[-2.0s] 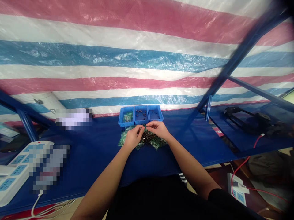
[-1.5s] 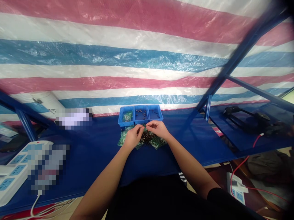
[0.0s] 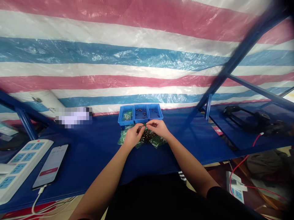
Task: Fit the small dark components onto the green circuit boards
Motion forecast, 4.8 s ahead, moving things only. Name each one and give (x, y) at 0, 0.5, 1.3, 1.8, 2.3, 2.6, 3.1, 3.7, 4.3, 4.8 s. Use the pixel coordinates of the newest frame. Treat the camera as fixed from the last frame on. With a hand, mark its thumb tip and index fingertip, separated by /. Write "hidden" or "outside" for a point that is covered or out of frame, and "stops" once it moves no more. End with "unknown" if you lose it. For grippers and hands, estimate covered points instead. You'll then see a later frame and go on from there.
right hand: (147, 126)/(146, 125) (147, 127)/(146, 125) (148, 126)/(147, 125) (147, 126)/(146, 125) (147, 126)/(146, 126) (147, 127)/(146, 126) (147, 127)/(146, 126) (148, 126)/(148, 125) (158, 116)/(157, 115) (160, 121)/(159, 121)

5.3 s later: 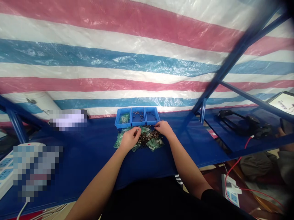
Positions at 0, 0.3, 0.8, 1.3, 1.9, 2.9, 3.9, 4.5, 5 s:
small dark component: hidden hidden hidden (155, 127) (145, 129) stops
right hand: (156, 128)/(155, 127) (157, 127)/(158, 127) (156, 127)/(157, 126) (156, 127)/(156, 127) (147, 131)/(145, 130) stops

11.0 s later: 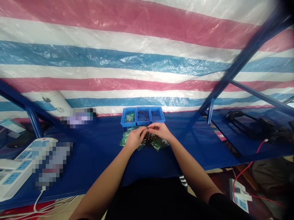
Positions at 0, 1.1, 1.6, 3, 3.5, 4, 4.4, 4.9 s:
right hand: (149, 130)/(147, 128) (149, 130)/(147, 128) (149, 130)/(147, 128) (150, 131)/(150, 130) (151, 127)/(151, 125) (151, 125)/(149, 121) (156, 120)/(159, 111) (152, 137)/(151, 133)

